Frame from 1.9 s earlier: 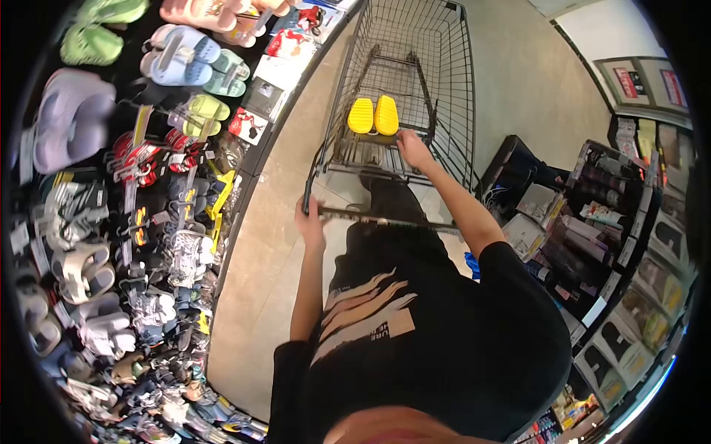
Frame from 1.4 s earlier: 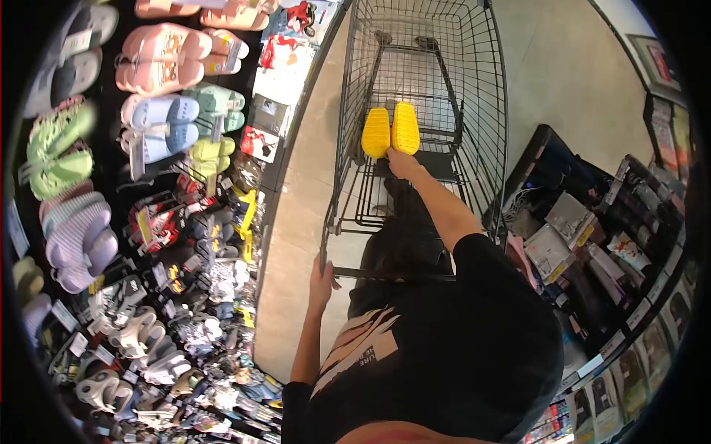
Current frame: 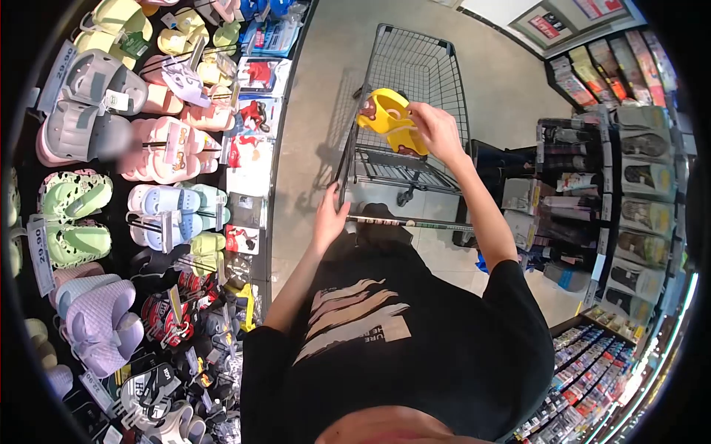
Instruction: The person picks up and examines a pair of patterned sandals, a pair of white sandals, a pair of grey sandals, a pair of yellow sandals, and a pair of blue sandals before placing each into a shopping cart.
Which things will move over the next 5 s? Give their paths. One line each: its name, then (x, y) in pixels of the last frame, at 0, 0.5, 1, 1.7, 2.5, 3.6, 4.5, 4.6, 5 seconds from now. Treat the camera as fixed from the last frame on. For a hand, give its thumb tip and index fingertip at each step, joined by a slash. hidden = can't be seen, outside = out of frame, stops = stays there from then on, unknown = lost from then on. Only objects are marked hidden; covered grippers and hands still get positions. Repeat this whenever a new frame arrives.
yellow bear sandals: (391, 120) (349, 119) (291, 101) outside outside outside stops
wire shopping cart: (411, 117) (463, 88) (478, 78) (450, 9) outside outside (441, 0) (442, 5) (437, 57)
left hand: (345, 200)/(331, 183) (338, 139)/(342, 121) (290, 96)/(294, 89) outside outside (302, 64)/(303, 51) (427, 199)/(425, 201) (430, 213)/(430, 215) (466, 261)/(464, 259)
right hand: (416, 119)/(412, 108) (400, 85)/(403, 72) (409, 131)/(418, 134) (396, 29)/(406, 29) (399, 5)/(409, 7) (398, 20)/(402, 28) (401, 38)/(408, 38) (403, 45)/(409, 45) (407, 82)/(415, 80)

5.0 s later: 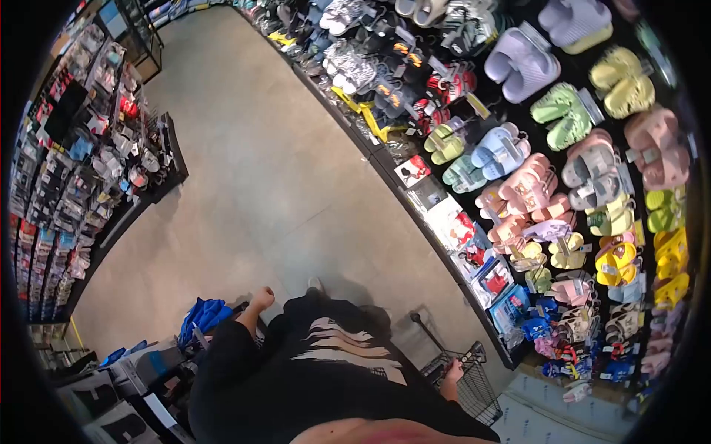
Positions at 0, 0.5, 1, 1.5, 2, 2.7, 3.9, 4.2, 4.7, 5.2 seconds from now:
wire shopping cart: (469, 386) (425, 330) (417, 267) (378, 213) (317, 165) (269, 83) (221, 30) (225, 29) (231, 20) (228, 10)
left hand: (271, 298)/(273, 298) (247, 276)/(249, 275) (215, 231)/(218, 229) (196, 195)/(199, 194) (162, 170)/(164, 168) (160, 136)/(163, 135) (159, 84)/(162, 82) (158, 76)/(160, 76) (164, 56)/(166, 55) (170, 42)/(173, 40)
right hand: (456, 359)/(454, 366) (425, 317)/(417, 322) (416, 234)/(411, 241) (353, 190)/(351, 198) (307, 141)/(309, 152) (269, 69)/(266, 77) (218, 35)/(226, 28) (225, 28)/(231, 27) (227, 25)/(225, 26) (227, 14)/(226, 17)

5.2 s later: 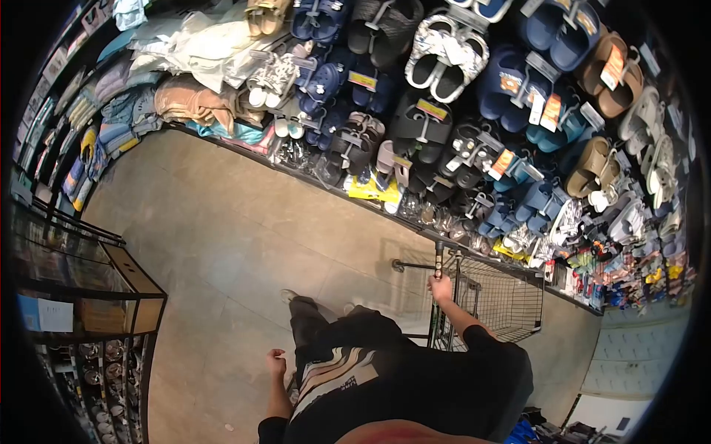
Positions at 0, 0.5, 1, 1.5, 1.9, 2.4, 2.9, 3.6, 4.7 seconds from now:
wire shopping cart: (492, 300) (445, 289) (394, 256) (369, 233) (343, 216) (306, 216) (303, 234) (332, 288) (434, 331)
left hand: (281, 360)/(283, 352) (238, 333)/(235, 328) (223, 325)/(221, 324) (187, 251)/(185, 250) (183, 209)/(182, 208) (180, 188)/(180, 188) (234, 158)/(239, 164) (280, 206)/(284, 204) (393, 258)/(399, 254)
right hand: (432, 278)/(432, 282) (386, 262)/(398, 267) (333, 257)/(330, 267) (300, 252)/(296, 263) (266, 228)/(266, 232) (248, 252)/(254, 258) (224, 299)/(239, 314) (278, 345)/(275, 348) (380, 390)/(370, 391)

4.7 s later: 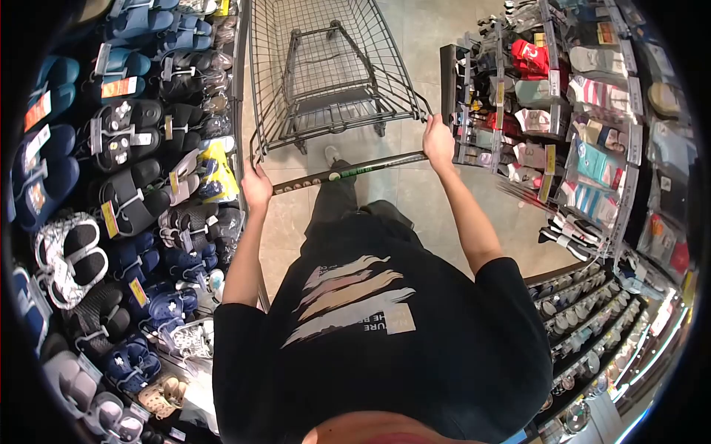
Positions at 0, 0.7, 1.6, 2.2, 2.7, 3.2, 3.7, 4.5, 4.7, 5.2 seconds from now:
wire shopping cart: (328, 72) (351, 8) outside outside outside outside outside hidden hidden hidden
left hand: (258, 165)/(251, 158) (265, 73)/(261, 65) outside outside outside outside outside outside unknown
right hand: (430, 117)/(435, 125) (443, 57)/(447, 66) outside outside outside outside outside unknown

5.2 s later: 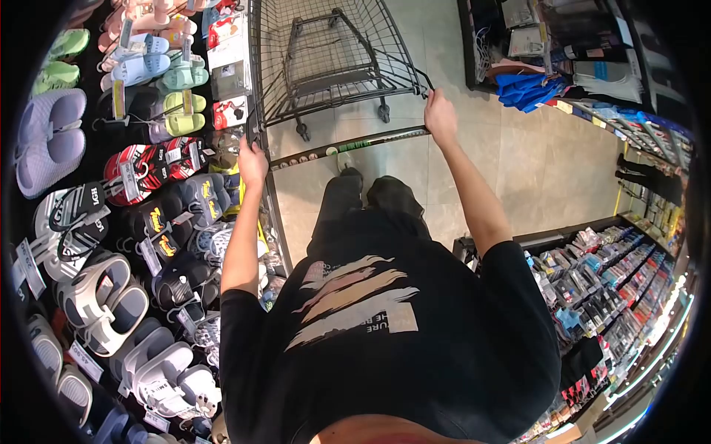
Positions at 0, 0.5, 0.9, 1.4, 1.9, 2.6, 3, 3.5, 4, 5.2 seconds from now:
wire shopping cart: (331, 58) (368, 20) outside outside outside outside outside hidden hidden hidden
left hand: (254, 145)/(246, 137) (268, 90)/(263, 82) (290, 23)/(285, 20) outside outside outside outside outside unknown
right hand: (431, 92)/(435, 99) (454, 73)/(456, 81) (466, 24)/(468, 32) outside outside outside outside outside unknown

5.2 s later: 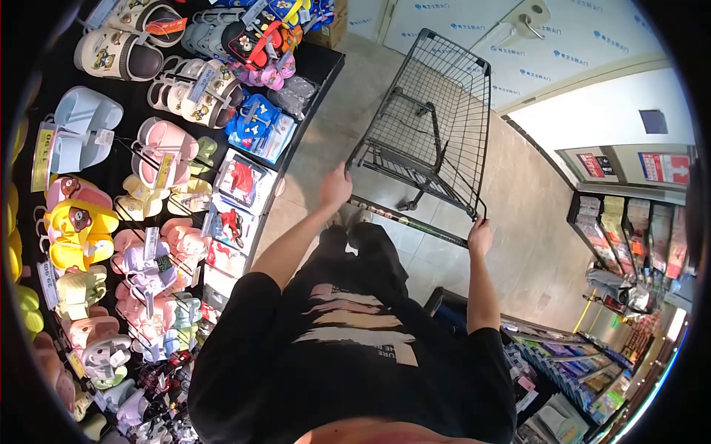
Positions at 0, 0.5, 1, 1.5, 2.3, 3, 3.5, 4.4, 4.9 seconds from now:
wire shopping cart: (428, 133) (468, 133) (464, 122) (456, 87) stops
blue cartoon sandals with red straps: hidden hidden hidden hidden outside outside outside (448, 12) (437, 18)
left hand: (347, 172)/(343, 164) (370, 181)/(363, 173) (279, 234)/(283, 219) (288, 174)/(289, 159) (307, 141)/(301, 136) (302, 153)/(299, 148) (295, 168)/(294, 165) (283, 112)/(285, 113) (299, 99)/(299, 105)
right hand: (479, 214)/(481, 221) (452, 160)/(462, 152) (427, 159)/(436, 155) (405, 98)/(412, 103) outside outside outside (432, 68)/(438, 70) (418, 66)/(423, 67)

